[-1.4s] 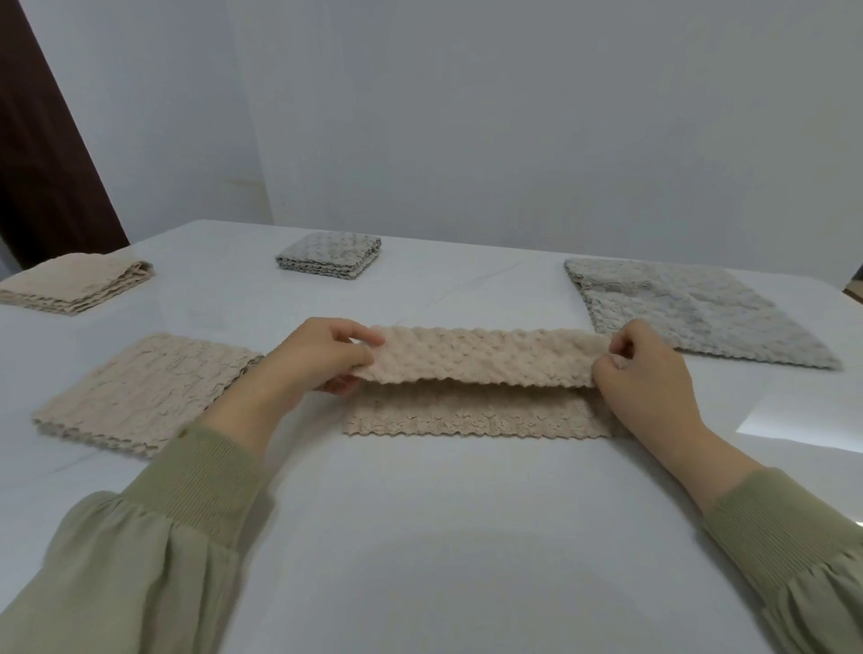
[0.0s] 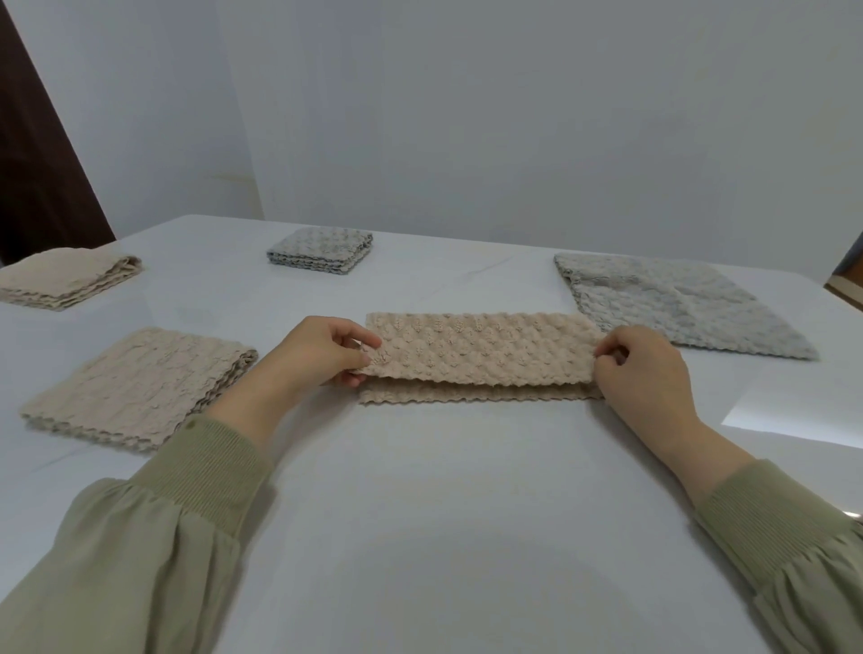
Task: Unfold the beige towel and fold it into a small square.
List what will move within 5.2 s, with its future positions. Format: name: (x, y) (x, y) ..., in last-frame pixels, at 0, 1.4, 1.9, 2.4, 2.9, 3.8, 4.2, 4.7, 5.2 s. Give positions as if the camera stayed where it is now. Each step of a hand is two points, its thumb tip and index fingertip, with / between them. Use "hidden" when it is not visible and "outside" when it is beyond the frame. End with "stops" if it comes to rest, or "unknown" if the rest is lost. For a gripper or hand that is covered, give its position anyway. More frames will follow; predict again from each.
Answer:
beige textured towel: (481, 355) (483, 356) (487, 359) (494, 357) (461, 344) (492, 402) stops
left hand: (364, 363)/(380, 349) (456, 328)/(451, 312) (453, 349)/(433, 319) (457, 361)/(452, 351) (429, 385)/(427, 388) (480, 365)/(476, 344) (480, 390)/(461, 347) (479, 433)/(455, 436) (453, 501)/(438, 494)
right hand: (614, 361)/(599, 361) (502, 319)/(493, 295) (533, 336)/(539, 316) (551, 343)/(551, 348) (542, 368)/(533, 365) (545, 355)/(537, 329) (510, 380)/(507, 350) (556, 415)/(586, 443) (552, 437)/(570, 454)

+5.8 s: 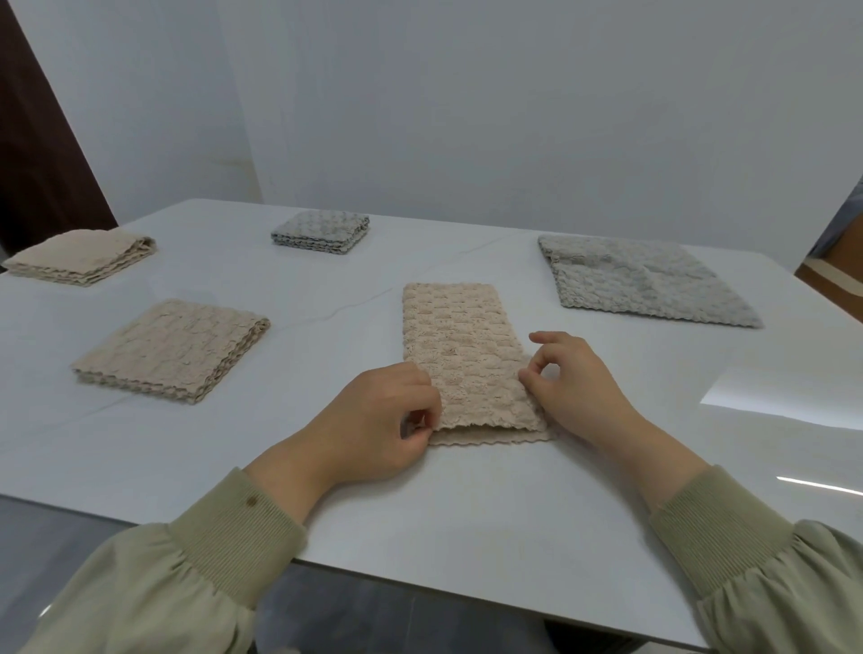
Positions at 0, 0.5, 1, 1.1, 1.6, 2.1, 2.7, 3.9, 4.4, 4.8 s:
beige textured towel: (467, 360) (468, 359) (468, 361) (467, 361) (465, 358) (459, 361) (457, 356) (464, 378) (463, 374) (460, 370)
left hand: (418, 423)/(428, 429) (451, 374)/(457, 380) (442, 318)/(440, 323) (435, 318)/(437, 326) (436, 302)/(435, 299) (459, 341)/(450, 312) (468, 426)/(464, 358) (409, 289)/(393, 291) (410, 282)/(400, 285) (410, 291)/(408, 258)
right hand: (519, 371)/(529, 382) (525, 372)/(525, 374) (542, 358)/(530, 351) (542, 357)/(529, 349) (540, 339)/(527, 315) (505, 385)/(509, 346) (488, 396)/(487, 348) (473, 288)/(478, 290) (471, 291)/(482, 295) (472, 291)/(468, 275)

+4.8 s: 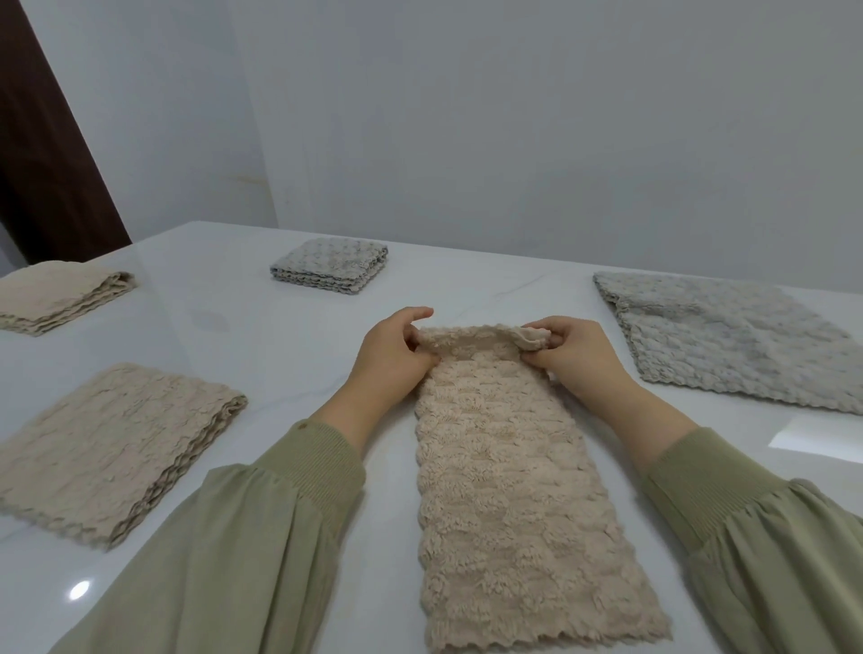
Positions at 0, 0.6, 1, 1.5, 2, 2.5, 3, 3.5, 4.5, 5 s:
beige textured towel: (503, 469) (501, 461) (501, 470) (515, 464) (517, 470) (521, 468) (515, 464) (516, 467) (520, 460) (508, 463)
left hand: (436, 354)/(434, 309) (431, 370)/(452, 363) (412, 422)/(449, 407) (441, 444)/(446, 443) (446, 486)/(447, 480) (474, 399)/(478, 403) (513, 470)/(511, 401) (499, 444)/(502, 392) (504, 411)/(501, 369) (495, 453)/(472, 391)
right hand: (520, 358)/(515, 337) (563, 382)/(539, 366) (568, 443)/(536, 418) (595, 427)/(578, 429) (602, 470)/(581, 466) (596, 471)/(572, 469) (587, 507)/(567, 481) (602, 509)/(588, 524) (548, 406)/(530, 362) (531, 435)/(537, 388)

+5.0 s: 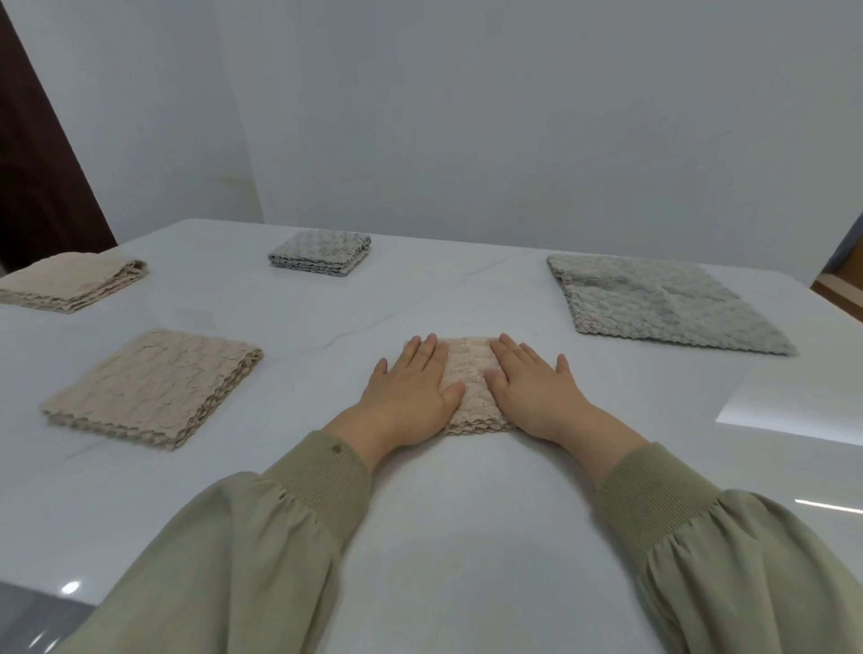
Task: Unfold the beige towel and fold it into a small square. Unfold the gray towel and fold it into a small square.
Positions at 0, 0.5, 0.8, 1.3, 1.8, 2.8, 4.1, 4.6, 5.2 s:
beige textured towel: (469, 384) (470, 378) (475, 369) (493, 302) (509, 266) stops
gray textured towel: (658, 302) (658, 302) (658, 302) (658, 302) (658, 302) (677, 302) (779, 349) (552, 304) (495, 373)
left hand: (460, 379)/(443, 339) (485, 430)/(474, 408) (454, 403)/(469, 398) (463, 317)/(476, 316) (478, 279)/(488, 279) (542, 304)/(541, 309) (559, 345)/(568, 338) (487, 310)/(493, 290) (428, 354)/(445, 334)
right hand: (488, 367)/(493, 337) (503, 411)/(503, 390) (512, 415)/(507, 398) (513, 335)/(508, 322) (525, 291)/(519, 284) (614, 307)/(619, 315) (705, 338)/(745, 319) (587, 314)/(589, 267) (563, 331)/(589, 289)

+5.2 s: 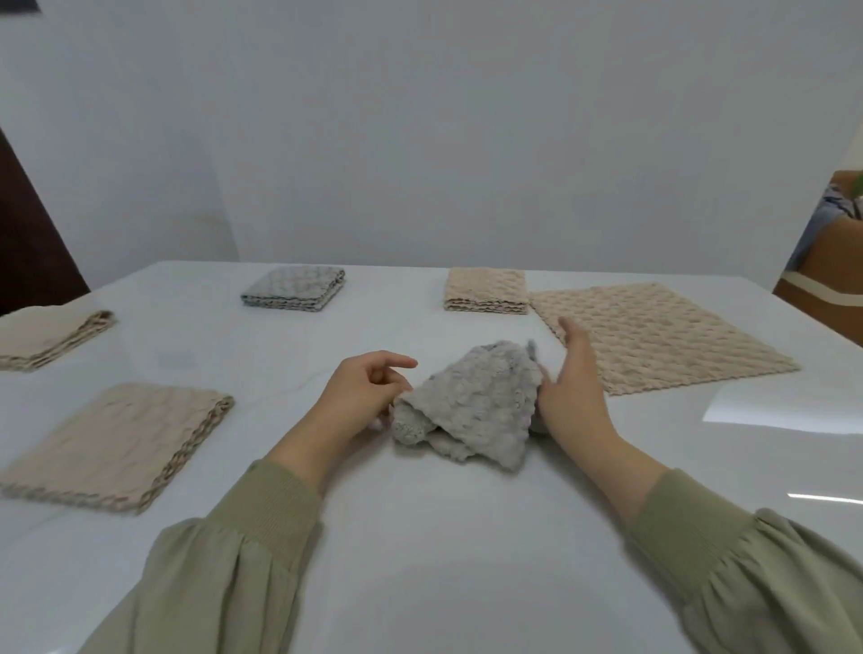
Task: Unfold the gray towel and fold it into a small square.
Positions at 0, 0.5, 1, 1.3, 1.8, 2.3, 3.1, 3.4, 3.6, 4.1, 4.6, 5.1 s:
gray textured towel: (472, 402) (478, 405) (436, 421) (432, 441) (428, 438) (457, 434) (449, 422) (447, 425) (444, 428) (447, 430) (453, 440) (458, 439)
left hand: (402, 389)/(417, 368) (455, 419)/(451, 402) (356, 323)/(350, 308) (445, 409)/(434, 394) (391, 345)/(387, 376) (403, 371)/(390, 309) (410, 387)/(391, 361) (468, 466)/(461, 401) (463, 478)/(463, 413) (346, 368)/(358, 352) (346, 338)/(342, 338) (351, 347)/(349, 350)
right hand: (533, 357)/(556, 314) (489, 416)/(489, 371) (502, 380)/(510, 341) (491, 422)/(494, 424) (502, 413)/(500, 418) (587, 336)/(588, 325) (514, 401)/(541, 429) (479, 449)/(481, 399) (493, 456)/(492, 406) (506, 367)/(510, 367) (511, 338)/(508, 328) (528, 350)/(511, 350)

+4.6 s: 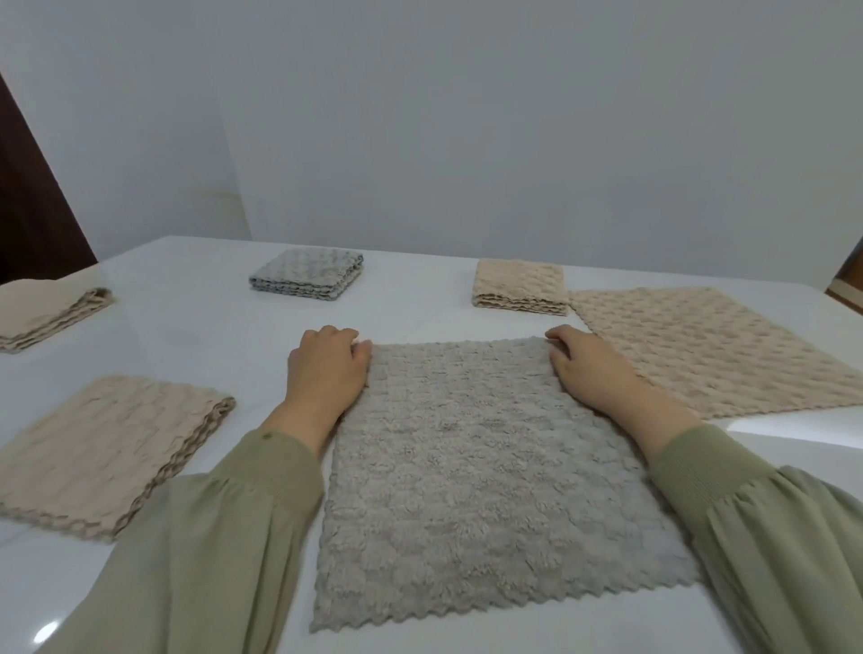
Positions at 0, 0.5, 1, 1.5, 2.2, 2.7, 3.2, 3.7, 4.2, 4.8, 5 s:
gray textured towel: (479, 458) (485, 459) (476, 395) (479, 406) (485, 409) (484, 404) (485, 409) stops
left hand: (362, 336)/(358, 335) (368, 346)/(365, 350) (345, 314)/(360, 306) (365, 361)/(363, 359) (370, 386)/(377, 386) (383, 420)/(392, 396) (365, 432)/(376, 430) (369, 426)/(376, 421) (362, 441)/(371, 438) (358, 462)/(368, 451) (359, 464)/(368, 454)
right hand: (552, 346)/(547, 332) (571, 360)/(551, 359) (597, 311)/(574, 300) (596, 356)/(596, 376) (611, 388)/(597, 377) (617, 421)/(594, 405) (633, 425)/(615, 420) (634, 405)/(622, 410) (635, 414)/(629, 413) (644, 434)/(630, 440) (646, 435)/(629, 441)

